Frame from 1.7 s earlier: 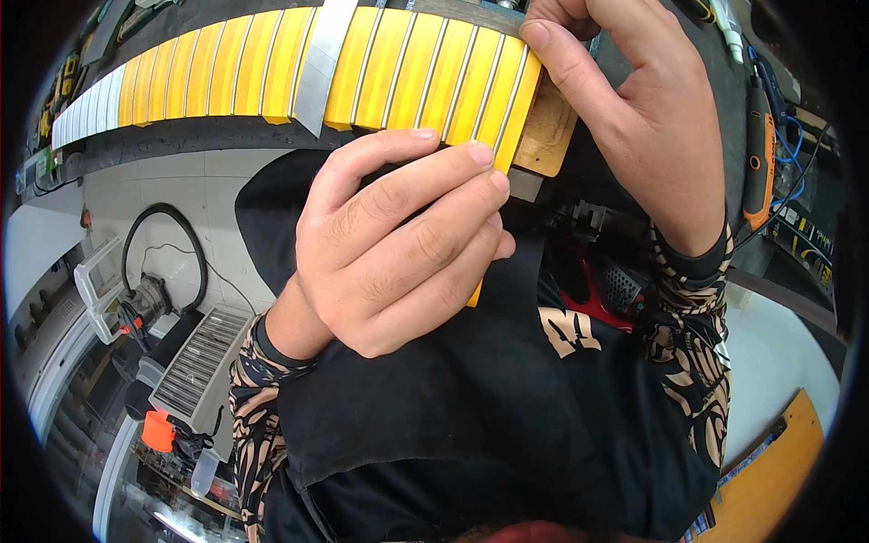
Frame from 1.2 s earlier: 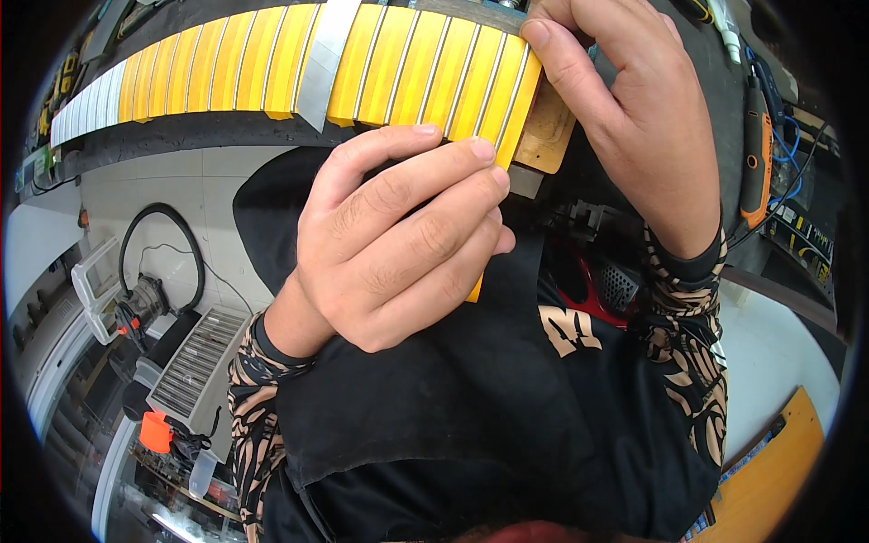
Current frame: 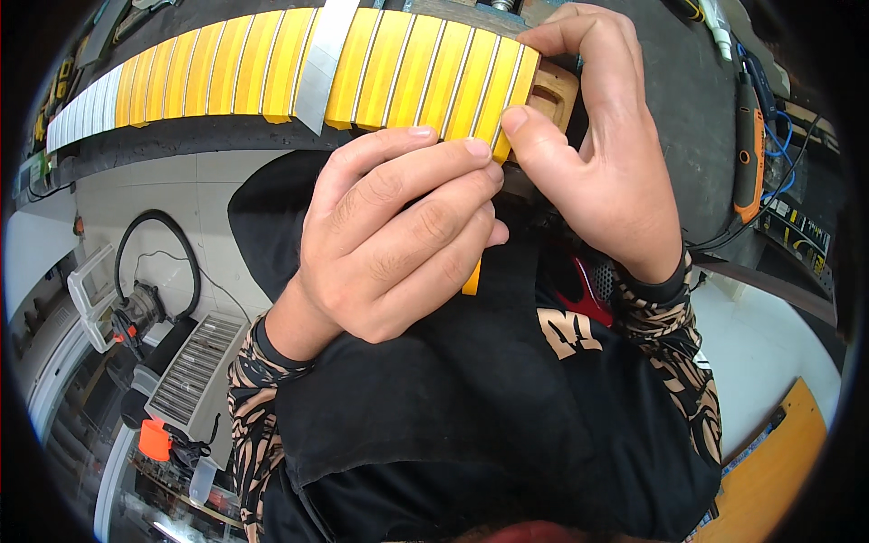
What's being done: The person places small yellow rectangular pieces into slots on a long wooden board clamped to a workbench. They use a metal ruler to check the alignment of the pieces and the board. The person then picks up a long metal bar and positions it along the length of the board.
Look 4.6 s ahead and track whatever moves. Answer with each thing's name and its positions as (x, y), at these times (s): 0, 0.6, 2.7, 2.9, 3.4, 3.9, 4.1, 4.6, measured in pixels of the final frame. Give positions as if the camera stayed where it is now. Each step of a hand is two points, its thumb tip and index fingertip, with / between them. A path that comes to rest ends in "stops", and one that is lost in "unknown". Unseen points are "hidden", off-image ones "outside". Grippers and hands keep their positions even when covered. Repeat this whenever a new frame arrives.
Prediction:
silver snap-off knife blade: (323, 61) (323, 61) (312, 35) (486, 98) (518, 148) (520, 157) (466, 42) (367, 44)
thin roll of yellow masking tape: (471, 274) (467, 268) (453, 252) hidden hidden hidden hidden (452, 304)
left hand: (493, 223)/(478, 205) (489, 218)/(471, 199) (469, 200)/(466, 188) (474, 204)/(469, 194) (466, 212)/(466, 199) (497, 250)/(490, 242) (498, 254)/(493, 245) (472, 252)/(457, 245)
right hand: (522, 89)/(542, 50) (497, 141)/(525, 41) (421, 9)/(350, 1) (589, 115)/(486, 55) (594, 176)/(518, 139) (596, 169)/(536, 131) outside (460, 6)/outside

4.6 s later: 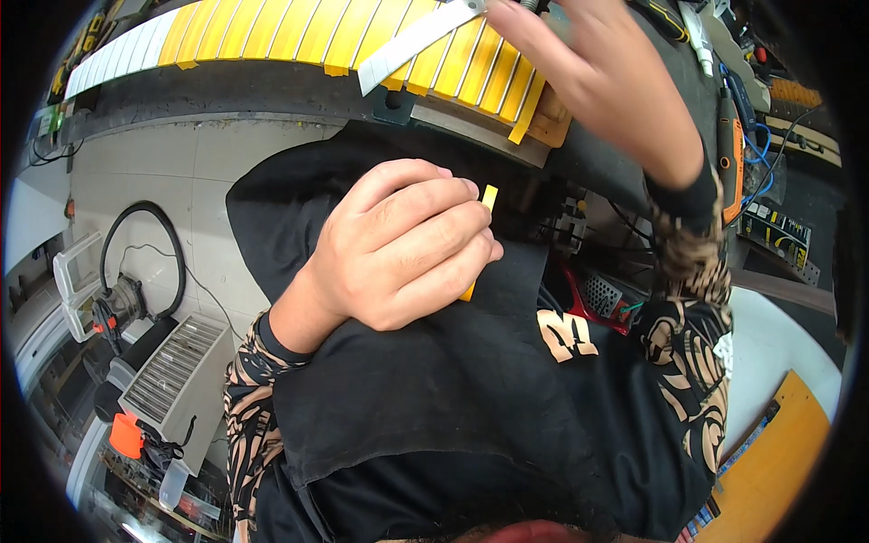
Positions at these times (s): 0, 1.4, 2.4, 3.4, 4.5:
thin roll of yellow masking tape: (468, 289) hidden (483, 263) (489, 260) (480, 247)
left hand: (488, 243)/(479, 230) (507, 218)/(512, 207) (509, 228)/(508, 203) (513, 218)/(506, 199) (506, 207)/(496, 188)
right hand: (501, 20)/outside (573, 67)/(582, 70) (543, 57)/(554, 61) (563, 71)/(577, 75) (543, 84)/(547, 77)

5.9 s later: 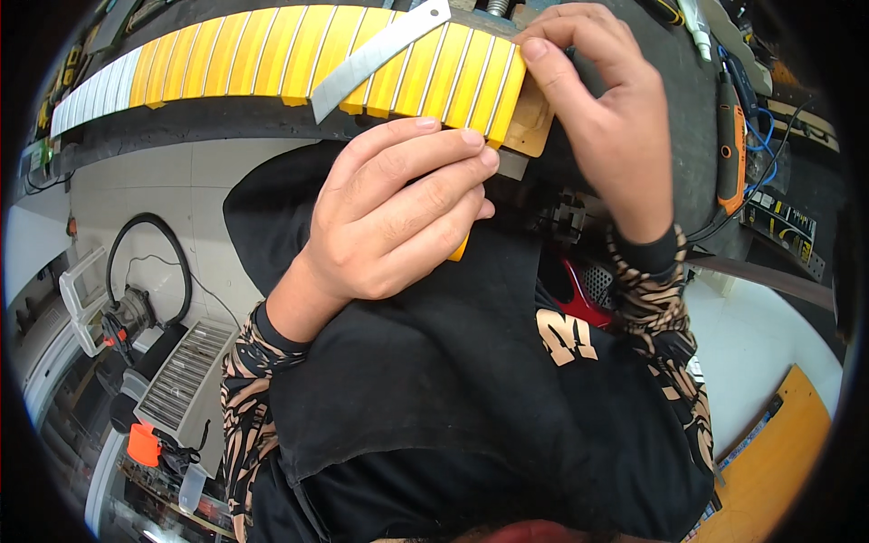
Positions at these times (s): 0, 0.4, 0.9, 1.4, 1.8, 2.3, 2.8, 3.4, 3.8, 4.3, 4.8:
silver snap-off knife blade: (377, 53) (352, 43) (560, 150) (518, 153) (607, 60) hidden hidden (610, 65) stops
thin roll of yellow masking tape: (459, 247) (462, 239) (466, 233) (365, 179) (275, 136) hidden hidden hidden hidden hidden hidden
left hand: (481, 202)/(475, 184) (477, 200)/(468, 185) (476, 201)/(473, 184) (477, 238)/(481, 231) (332, 78)/(247, 25) unknown
right hand: (538, 45)/(544, 44) (387, 22)/(344, 7) (584, 149)/(542, 118) (562, 165)/(525, 147) (637, 78)/(639, 55) (514, 118)/(519, 70) (524, 106)/(505, 32) (523, 159)/(611, 84) (531, 161)/(601, 100) (545, 147)/(600, 100) (549, 143)/(600, 99)

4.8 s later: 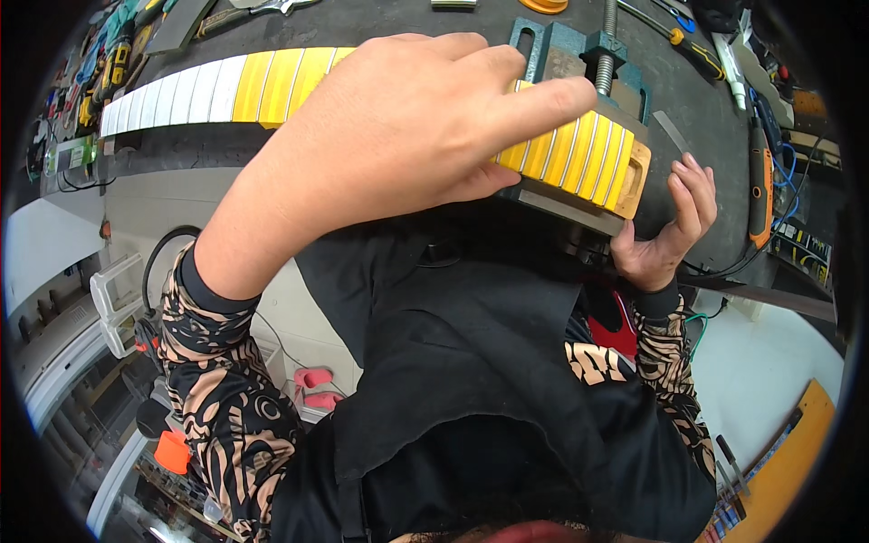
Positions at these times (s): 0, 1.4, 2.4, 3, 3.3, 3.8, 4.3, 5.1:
silver snap-off knife blade: (672, 133) (672, 133) (672, 133) (672, 133) (672, 133) hidden hidden (652, 129)
left hand: (471, 153)/(571, 94) (290, 104)/(314, 50) (337, 108)/(358, 58) (144, 132)/(97, 98) (136, 126)/(91, 135) (146, 131)/(106, 144) (158, 135)/(111, 99) (385, 118)/(413, 32)
right hand: (622, 205)/(670, 174) (640, 199)/(682, 168) (641, 196)/(681, 168) (622, 221)/(674, 143) (574, 224)/(618, 97) (636, 195)/(673, 93) (634, 210)/(675, 120) (672, 152)/(677, 150)

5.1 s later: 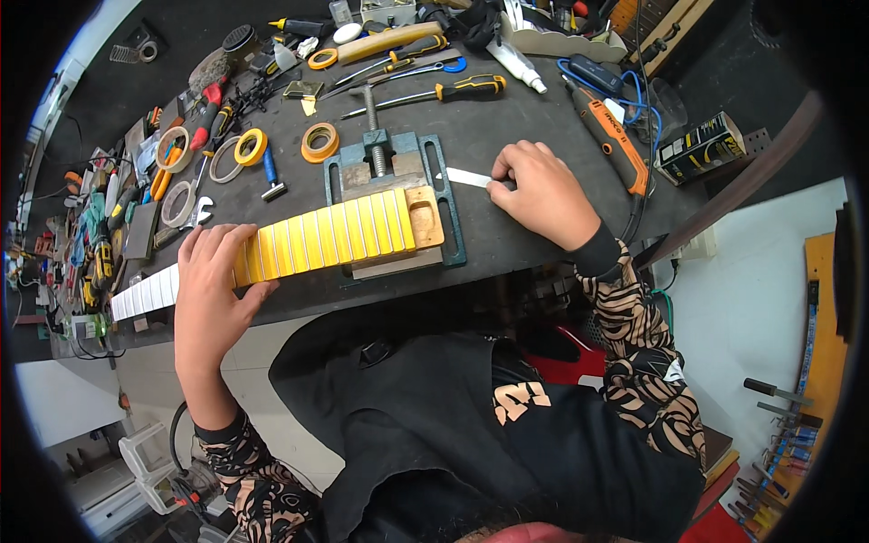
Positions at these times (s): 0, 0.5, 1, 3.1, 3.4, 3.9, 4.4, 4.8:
silver snap-off knife blade: (474, 179) (482, 183) (485, 182) (488, 176) (492, 173) (498, 173) (554, 144) (545, 134)
left hand: (265, 285)/(252, 231) (281, 280)/(273, 213) (274, 277)/(273, 229) (370, 283)/(359, 263) stops
right hand: (498, 185)/(505, 179) (522, 196)/(524, 186) (514, 193)/(522, 184) (526, 182)/(520, 167) (526, 179)/(530, 173) (531, 171)/(534, 182) (575, 135)/(579, 139) (558, 116)/(559, 112)

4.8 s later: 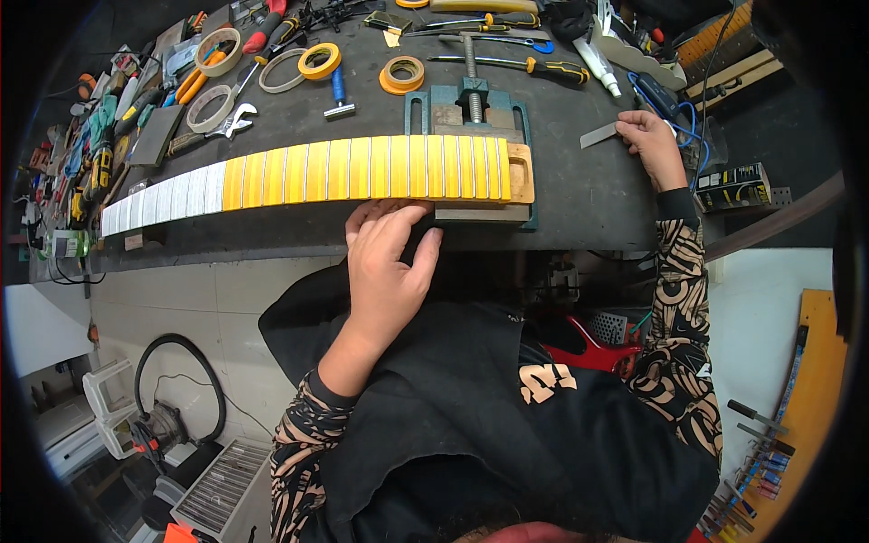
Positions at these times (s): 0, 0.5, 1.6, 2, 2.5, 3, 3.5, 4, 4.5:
left hand: (434, 234)/(425, 210) (434, 241)/(431, 212) (187, 219)/(134, 225) (230, 228)/(178, 171) (345, 197)/(338, 137) (369, 188)/(369, 137) (363, 183)/(377, 136) (343, 166)/(342, 153) (352, 176)/(362, 138)
right hand: (617, 121)/(617, 118) (624, 103)/(635, 87) (569, 232)/(562, 131) (503, 211)/(499, 111) (481, 188)/(471, 135) (439, 204)/(421, 109) (417, 198)/(405, 128) (403, 158)/(409, 152) (400, 157)/(406, 149)

